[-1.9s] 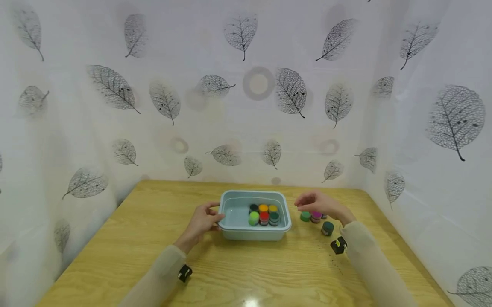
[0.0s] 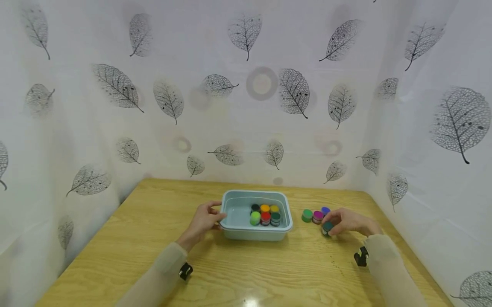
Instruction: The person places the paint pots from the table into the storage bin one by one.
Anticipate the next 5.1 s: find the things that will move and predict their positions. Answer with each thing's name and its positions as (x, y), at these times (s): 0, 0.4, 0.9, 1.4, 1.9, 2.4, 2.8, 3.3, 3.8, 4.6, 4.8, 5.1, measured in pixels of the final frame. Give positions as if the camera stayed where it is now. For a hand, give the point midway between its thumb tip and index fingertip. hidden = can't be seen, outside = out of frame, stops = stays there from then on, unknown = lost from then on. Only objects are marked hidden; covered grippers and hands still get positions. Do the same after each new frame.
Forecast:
dark teal paint pot: (327, 228) (322, 222) (311, 215) (302, 210) (288, 207) (271, 209) (266, 208) (257, 208) (249, 209) stops
right hand: (326, 230) (320, 224) (309, 218) (299, 211) (284, 208) (268, 211) (262, 209) (253, 209) (245, 210) stops

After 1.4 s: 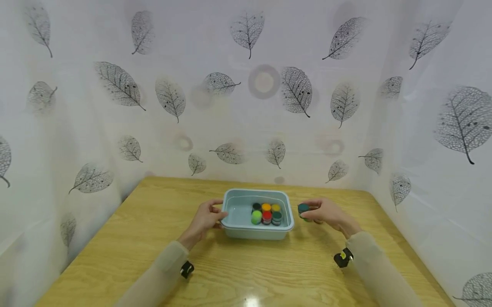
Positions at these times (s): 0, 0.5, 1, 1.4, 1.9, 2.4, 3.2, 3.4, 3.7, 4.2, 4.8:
dark teal paint pot: (304, 210) (289, 207) (273, 209) (267, 208) (258, 207) (250, 208) stops
right hand: (301, 210) (286, 207) (269, 210) (263, 208) (254, 208) (247, 209) (245, 209) (246, 209) (244, 209) (246, 207) (250, 205)

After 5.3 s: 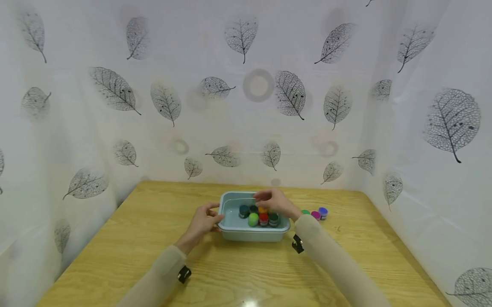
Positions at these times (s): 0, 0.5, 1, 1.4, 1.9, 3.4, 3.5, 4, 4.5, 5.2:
green paint pot: (305, 212) (305, 212) (305, 212) (305, 212) (303, 217) (294, 217) (294, 216) (292, 207) (286, 202) (263, 207)
right hand: (255, 202) (266, 200) (281, 200) (293, 205) (301, 210) (291, 217) (291, 216) (288, 206) (281, 200) (260, 207)

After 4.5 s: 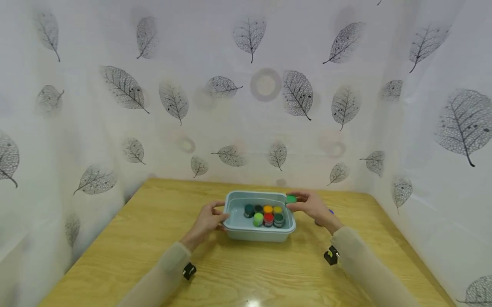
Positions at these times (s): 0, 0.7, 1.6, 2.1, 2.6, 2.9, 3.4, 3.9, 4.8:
green paint pot: (291, 202) (269, 207) (251, 213) (247, 216) stops
right hand: (287, 201) (265, 207) (247, 213) (244, 215) (245, 216) (245, 217) (245, 218) (246, 217) (264, 206)

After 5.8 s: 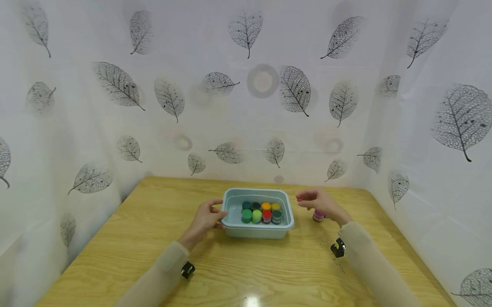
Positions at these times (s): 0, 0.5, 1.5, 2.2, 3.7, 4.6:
magenta paint pot: (318, 216) (318, 216) (315, 218) (310, 220) (291, 198) (267, 201)
right hand: (297, 201) (313, 205) (314, 216) (308, 220) (286, 199) (262, 202)

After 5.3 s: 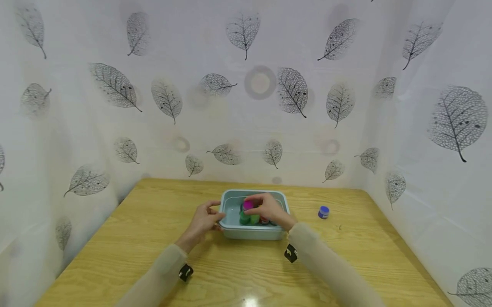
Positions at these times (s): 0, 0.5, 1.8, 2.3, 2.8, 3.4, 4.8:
magenta paint pot: (248, 207) (238, 209) stops
right hand: (244, 208) (234, 209) (231, 211) (233, 210) (233, 208) (236, 209) (273, 201)

